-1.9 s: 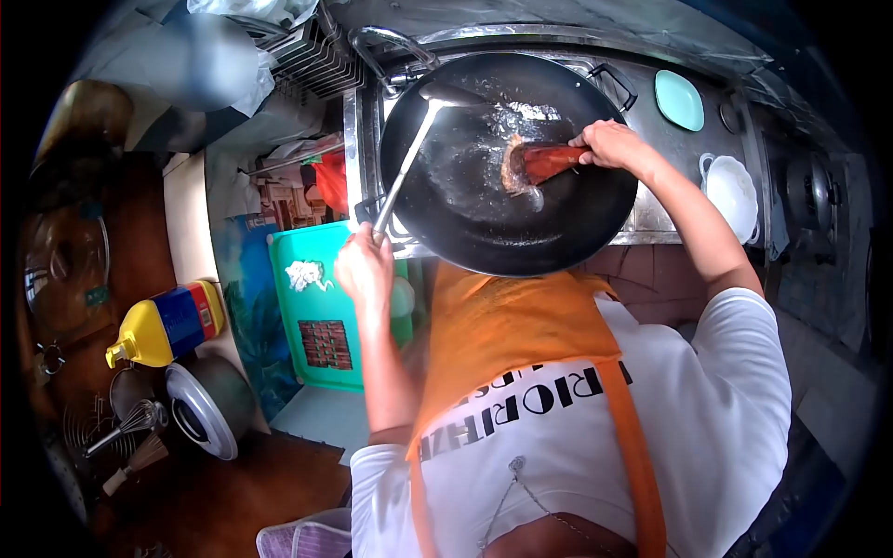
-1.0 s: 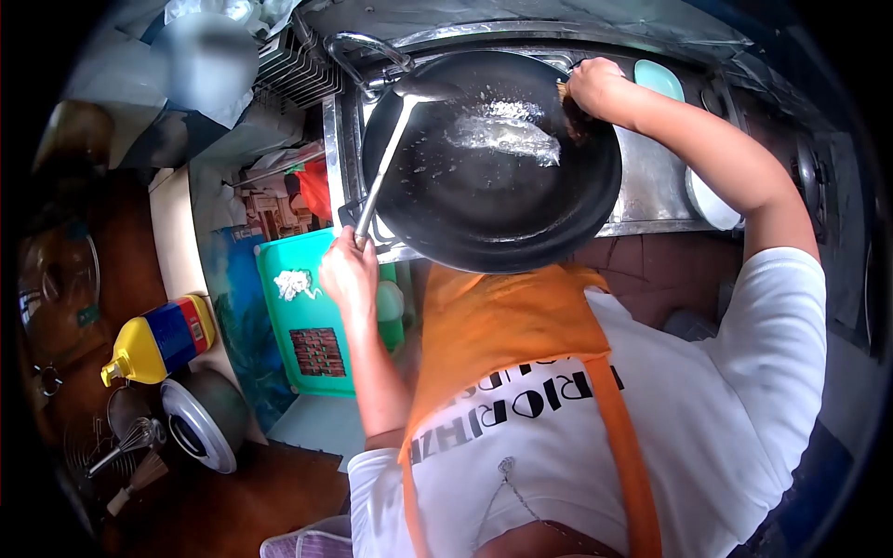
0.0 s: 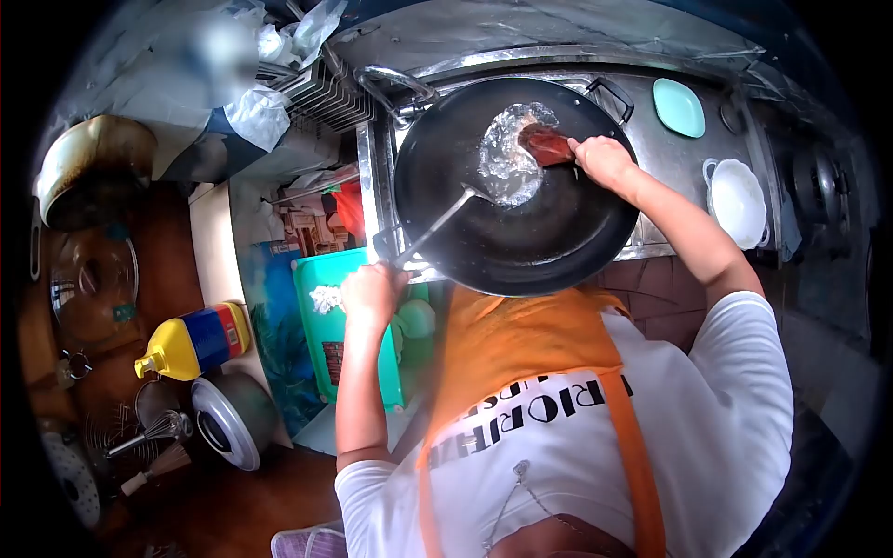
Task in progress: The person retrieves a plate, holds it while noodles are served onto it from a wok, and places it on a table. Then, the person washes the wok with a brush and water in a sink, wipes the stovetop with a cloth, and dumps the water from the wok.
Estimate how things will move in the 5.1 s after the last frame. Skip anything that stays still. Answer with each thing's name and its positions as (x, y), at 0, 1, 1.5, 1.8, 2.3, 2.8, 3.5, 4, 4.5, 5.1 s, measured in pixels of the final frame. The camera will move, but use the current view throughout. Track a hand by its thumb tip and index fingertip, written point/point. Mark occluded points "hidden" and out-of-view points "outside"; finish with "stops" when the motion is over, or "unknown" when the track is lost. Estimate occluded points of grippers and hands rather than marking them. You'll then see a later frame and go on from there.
metal spatula: (446, 218) (450, 218) (493, 219) (493, 216) (484, 213) (478, 196) (406, 195) (415, 196) (410, 188) (411, 182)
brown wok brush: (550, 145) (507, 203) (530, 179) (517, 152) (540, 146) (505, 206) (517, 202) (458, 204) (580, 128) (570, 237)
left hand: (410, 275)/(383, 278) (435, 248)/(416, 242) (468, 244)/(497, 249) (468, 248)/(495, 251) (462, 245)/(486, 247) (479, 238)/(486, 238) (396, 270)/(385, 266) stops
right hand: (575, 147)/(588, 159) (566, 219)/(555, 200) (572, 189)/(567, 172) (540, 156)/(552, 166) (568, 143)/(578, 154) (564, 209)/(551, 196) (567, 204)/(554, 193) (506, 207)/(488, 193) (609, 129)/(610, 130) (614, 213)/(594, 208)

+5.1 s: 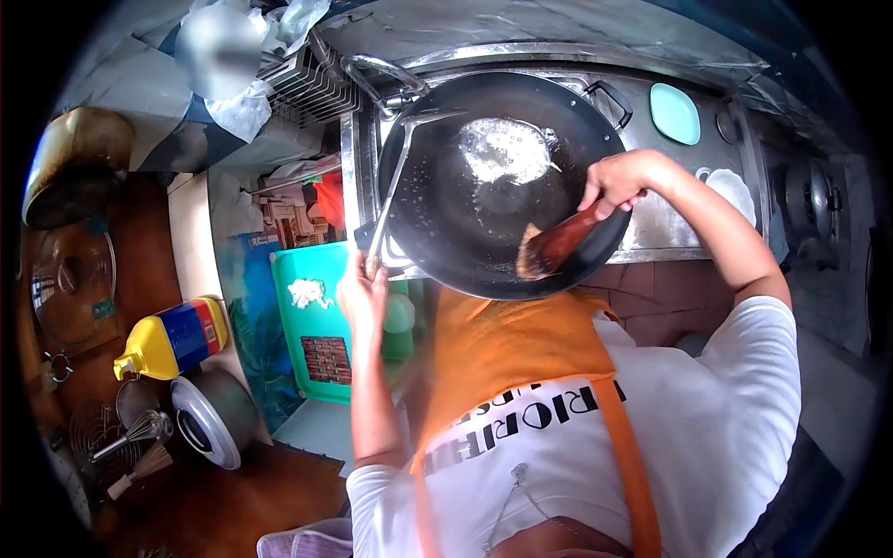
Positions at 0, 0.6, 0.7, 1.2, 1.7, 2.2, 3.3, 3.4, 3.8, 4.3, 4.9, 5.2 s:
black wok: (505, 186) (506, 188) (513, 191) (579, 204) (505, 183) (485, 186) (498, 183) stops
metal spatula: (395, 177) (397, 183) (390, 184) (423, 204) (385, 188) (393, 196) (451, 146) (440, 138) (430, 85) (417, 51) (447, 125) (426, 174)
brown wok brush: (558, 241) (560, 98) (563, 98) (602, 82) (556, 96) (544, 110) stops
left hand: (381, 269)/(371, 263) (383, 264)/(373, 258) (384, 268)/(373, 261) (413, 267)/(406, 254) (372, 255)/(364, 251) (380, 262)/(360, 259) (446, 179)/(468, 189) (453, 169)/(465, 167) (453, 137)/(455, 151) (425, 75)/(448, 93) (459, 182)/(443, 157) (422, 225)/(416, 198)
right hand: (605, 218)/(584, 211) (624, 100)/(606, 78) (626, 91)/(606, 70) (669, 50)/(655, 42) (621, 98)/(594, 67) (430, 99)/(417, 81) (423, 94)/(401, 87) (431, 101)/(398, 82) (478, 94)/(472, 91) (433, 100)/(439, 83) (434, 103)/(431, 127) (498, 125)/(507, 113)

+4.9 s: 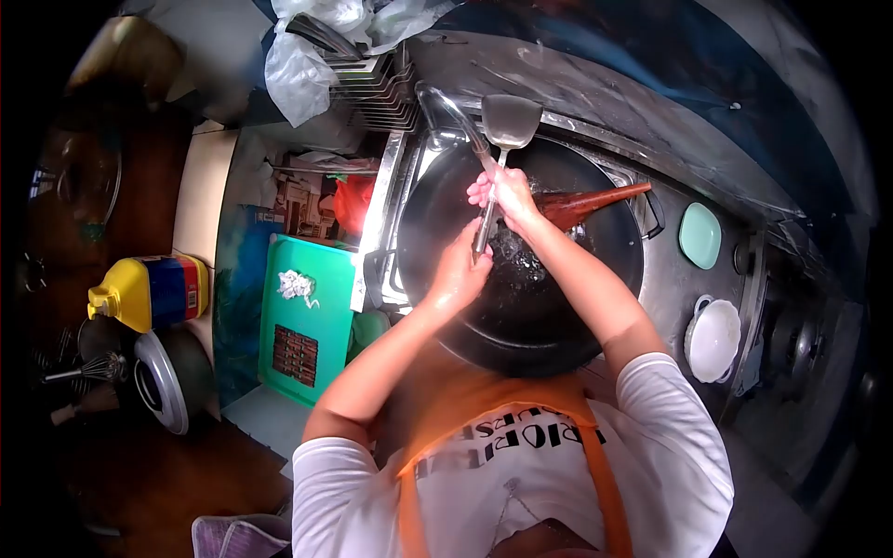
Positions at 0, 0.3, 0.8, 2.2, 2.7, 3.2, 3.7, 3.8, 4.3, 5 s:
black wok: (520, 257) (520, 257) (523, 256) (522, 258) (521, 259) (521, 255) (539, 269) (561, 282) (589, 306) (526, 250)
metal spatula: (495, 188) (460, 233) (475, 228) (411, 219) (412, 219) (411, 212) (412, 225) (416, 234) (430, 252) (409, 228)
brown wok brush: (583, 204) (583, 204) (585, 226) (606, 225) (464, 262) (612, 232) (611, 191) (620, 189) (651, 214) (598, 192)
left hand: (488, 251)/(481, 220) (440, 282)/(441, 251) (430, 260)/(436, 249) (379, 279)/(371, 269) (379, 281)/(370, 265) (379, 278)/(367, 266) (390, 290)/(381, 278) (400, 299)/(396, 289) (417, 307)/(410, 303) (386, 288)/(376, 273)
right hand: (490, 159)/(477, 181) (539, 200)/(551, 190) (633, 226)/(635, 222) (636, 246)/(635, 239) (503, 273)/(492, 256) (655, 251)/(646, 210) (673, 191)/(662, 173) (686, 183)/(683, 176) (724, 196)/(718, 184) (662, 207)/(648, 176)

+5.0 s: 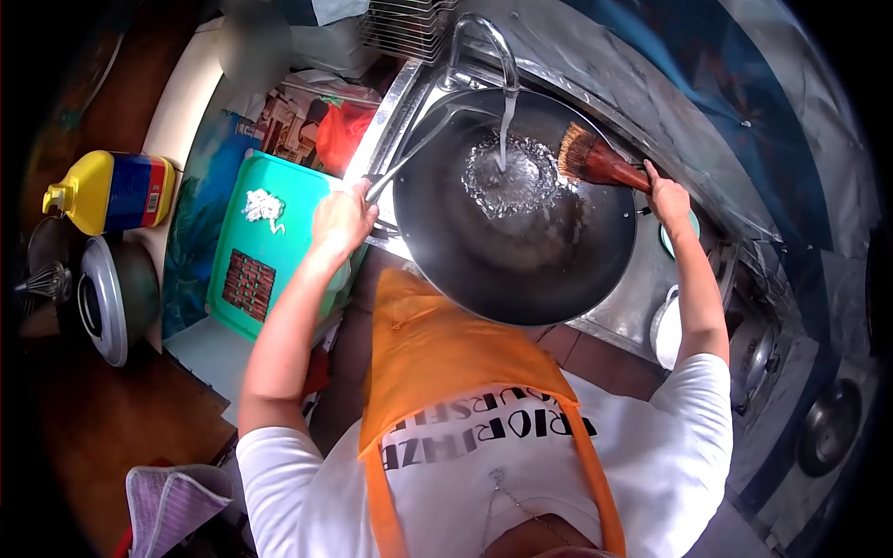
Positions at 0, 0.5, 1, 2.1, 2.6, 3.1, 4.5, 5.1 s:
metal spatula: (413, 151) (427, 165) (463, 172) (546, 106) (473, 164) (442, 152) (442, 159) (448, 158)
brown wok brush: (601, 163) (519, 196) (519, 196) (519, 196) (519, 196) (519, 196) (467, 178) (595, 153)
left hand: (374, 209)/(366, 192) (378, 223)/(368, 205) (441, 204)/(426, 195) (507, 143)/(489, 143) (444, 209)/(447, 209) (396, 205)/(397, 180) (379, 211)/(382, 198) (380, 213)/(386, 195)
right hand: (655, 195)/(647, 163) (507, 177)/(513, 172) (556, 113)/(530, 117) (534, 112)/(527, 109) (491, 141)/(496, 147) (521, 136)/(535, 130) (485, 206)/(487, 176) (608, 163)/(617, 174)

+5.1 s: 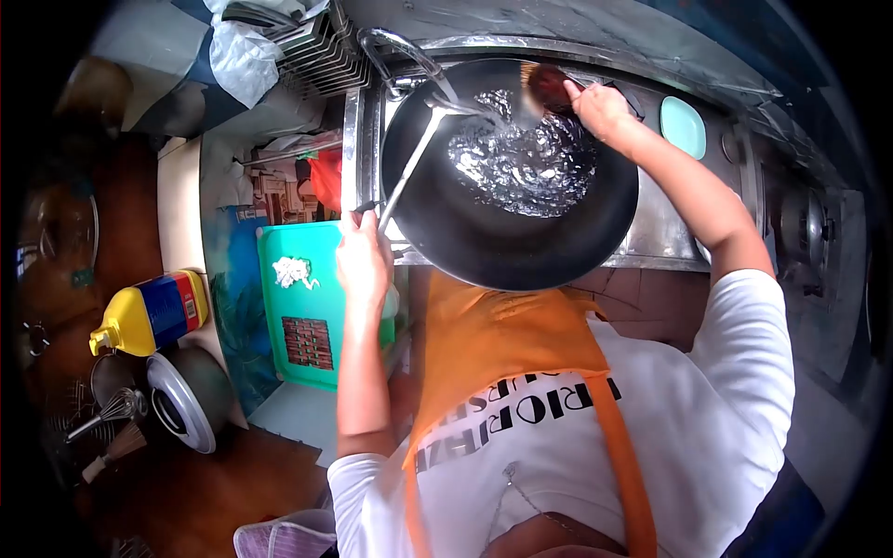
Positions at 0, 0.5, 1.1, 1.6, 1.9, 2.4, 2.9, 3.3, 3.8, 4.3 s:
metal spatula: (413, 162) (427, 169) (483, 197) (467, 219) (423, 189) (463, 167) (443, 183) (473, 214) (436, 172) (396, 168)
brown wok brush: (550, 89) (524, 190) (531, 152) (502, 204) (538, 147) (495, 199) (526, 130) (564, 132) (614, 178) (465, 141)
left hand: (377, 237)/(375, 220) (410, 239)/(400, 222) (471, 220)/(480, 217) (461, 211)/(474, 220) (414, 235)/(409, 225) (419, 238)/(415, 230) (407, 260)/(402, 249) (454, 246)/(465, 248) (419, 242)/(405, 228) (383, 251)/(367, 235)
right hand: (570, 93)/(587, 99) (561, 187)/(538, 169) (563, 163)/(552, 144) (564, 190)/(540, 174) (589, 155)/(575, 130) (547, 206)/(525, 181) (560, 153)/(547, 141) (577, 153)/(570, 137) (639, 182)/(635, 174) (492, 165)/(485, 134)

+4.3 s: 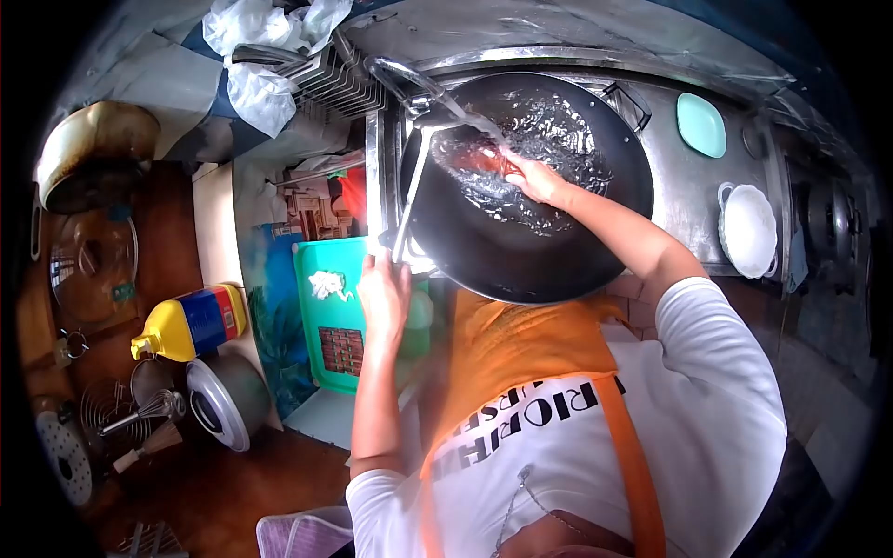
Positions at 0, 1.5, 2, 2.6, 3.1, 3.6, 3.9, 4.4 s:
black wok: (526, 187) (527, 187) (519, 190) (521, 191) (511, 193) (513, 186) (503, 193) (465, 207)
metal spatula: (413, 190) (401, 207) (408, 222) (407, 216) (403, 228) (413, 225) (407, 242) (419, 247)
brown wok brush: (477, 159) (465, 166) (465, 166) (487, 221) (476, 137) (518, 220) (300, 168) (195, 214)
left hand: (404, 268)/(388, 254) (408, 290)/(392, 279) (405, 295)/(390, 293) (400, 284)/(387, 274) (397, 284)/(390, 281) (409, 271)/(399, 267) (394, 276)/(396, 277) (414, 293)/(405, 295)
right hand: (510, 178)/(502, 148) (448, 115)/(451, 124) (475, 105)/(493, 99) (565, 218)/(539, 184) (582, 164)/(575, 160) (595, 191)/(603, 220) (399, 189)/(395, 166) (223, 202)/(206, 198)

